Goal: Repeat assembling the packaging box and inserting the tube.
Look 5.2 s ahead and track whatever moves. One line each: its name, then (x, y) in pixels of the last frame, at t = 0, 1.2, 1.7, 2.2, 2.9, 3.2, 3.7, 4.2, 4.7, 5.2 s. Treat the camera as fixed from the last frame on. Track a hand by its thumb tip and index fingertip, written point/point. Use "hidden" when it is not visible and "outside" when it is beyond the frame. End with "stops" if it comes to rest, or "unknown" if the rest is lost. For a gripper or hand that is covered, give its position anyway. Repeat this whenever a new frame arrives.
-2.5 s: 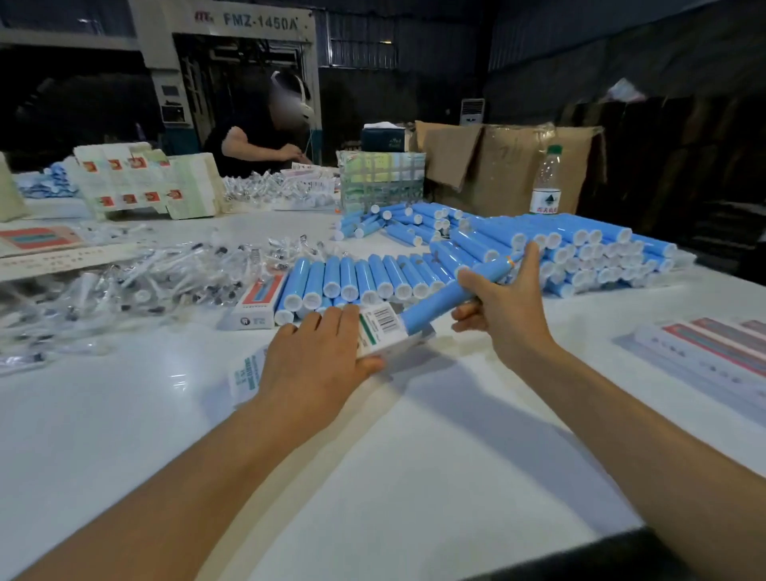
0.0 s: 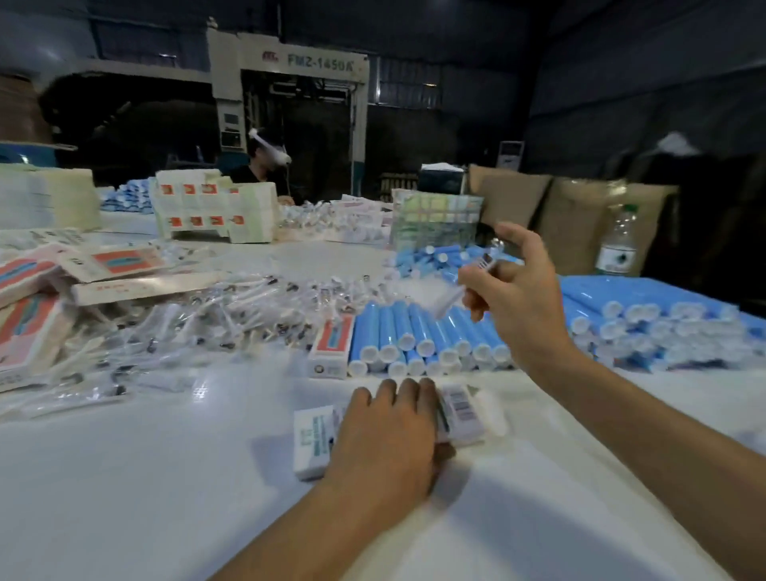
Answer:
white printed packaging box: hidden (395, 415) (381, 408) (378, 408) (382, 408) (389, 413) (391, 414) stops

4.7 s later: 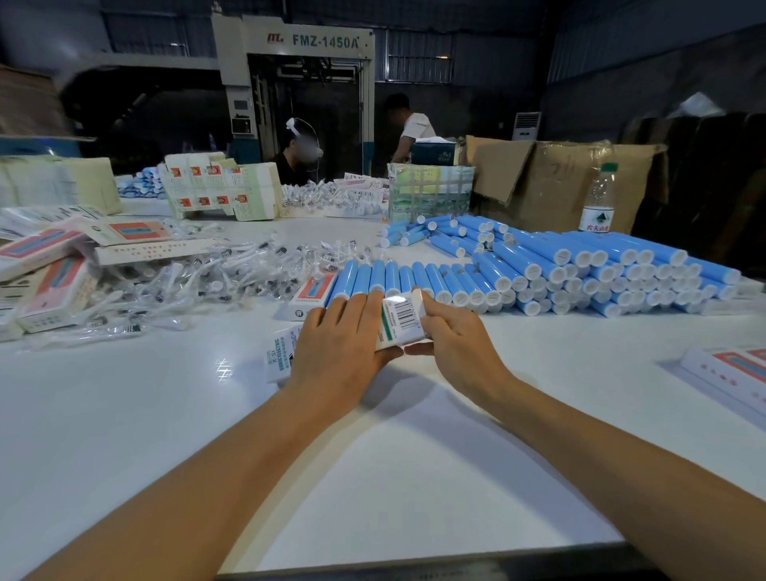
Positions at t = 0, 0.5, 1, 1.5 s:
left hand: (396, 358)/(364, 310) (393, 361)/(366, 309) (395, 351)/(366, 296) (403, 340)/(371, 283)
right hand: (421, 312)/(396, 303) (422, 302)/(404, 315) (417, 311)/(416, 336) (415, 318)/(409, 323)

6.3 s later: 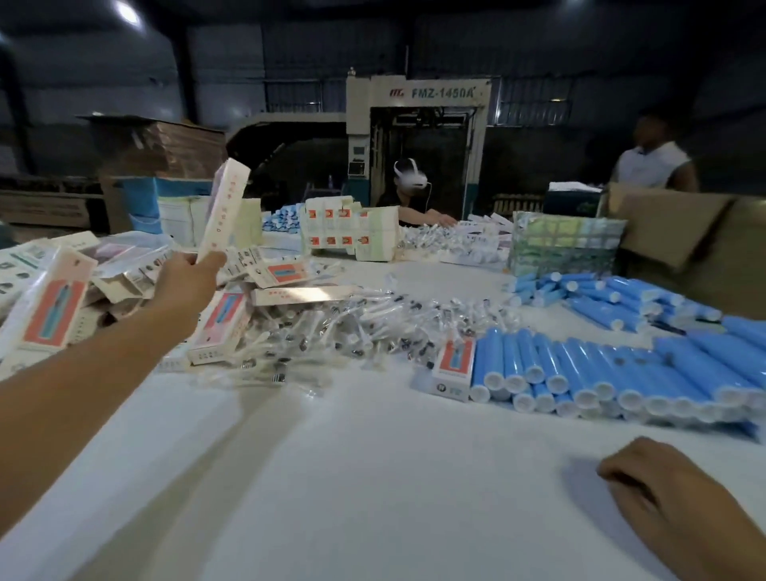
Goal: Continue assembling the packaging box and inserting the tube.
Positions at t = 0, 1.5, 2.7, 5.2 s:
white printed packaging box: hidden (543, 463) (518, 464) (519, 469)

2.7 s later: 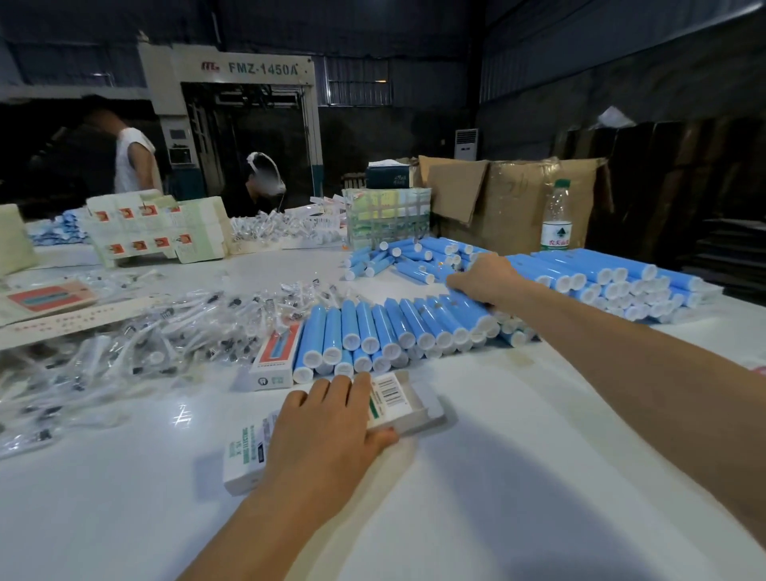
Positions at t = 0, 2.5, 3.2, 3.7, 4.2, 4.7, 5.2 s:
white printed packaging box: (326, 431) (335, 434) (331, 422) (333, 421) (324, 424) (341, 430) (340, 423)
clear-wrapped white applicator: hidden (336, 267) (437, 374) hidden hidden hidden hidden
left hand: (401, 416)/(370, 354) (403, 443)/(377, 393) (412, 419)/(372, 359) (409, 411)/(369, 354) (402, 398)/(361, 343) (425, 411)/(380, 351) (420, 400)/(370, 341)
right hand: (451, 281)/(472, 283) (362, 272)/(357, 293) (453, 370)/(450, 379) (436, 358)/(420, 342) (420, 388)/(417, 350) (426, 380)/(402, 387) (432, 351)/(462, 311)

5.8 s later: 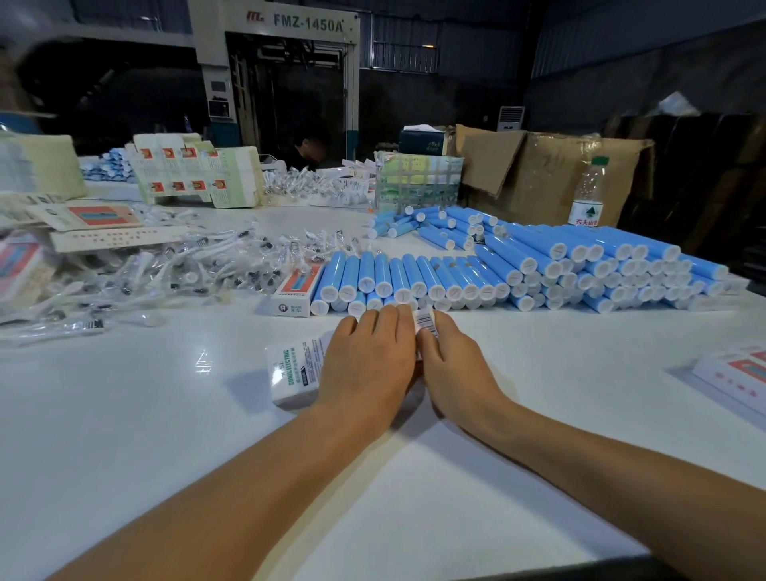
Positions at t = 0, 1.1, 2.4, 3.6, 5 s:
white printed packaging box: (353, 352) (357, 346) (346, 347) (368, 309) outside
left hand: (405, 370)/(389, 324) (427, 353)/(387, 309) (424, 352)/(393, 295) (326, 257)/(362, 261) (399, 345)/(411, 352)
right hand: (422, 323)/(411, 325) (440, 322)/(412, 319) (419, 324)/(413, 317) (369, 362)/(379, 285) (501, 329)/(496, 339)

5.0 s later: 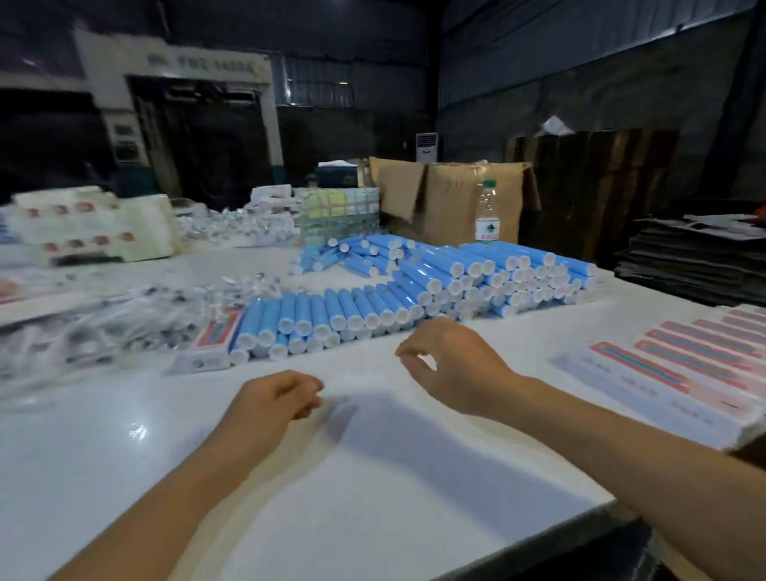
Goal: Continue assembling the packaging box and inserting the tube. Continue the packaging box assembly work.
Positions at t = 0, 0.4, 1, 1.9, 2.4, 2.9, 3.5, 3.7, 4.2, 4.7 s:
blue tube with white cap: hidden hidden hidden hidden hidden hidden hidden hidden (432, 256) (424, 236)
right hand: (406, 352)/(406, 362) (355, 382)/(363, 399) unknown

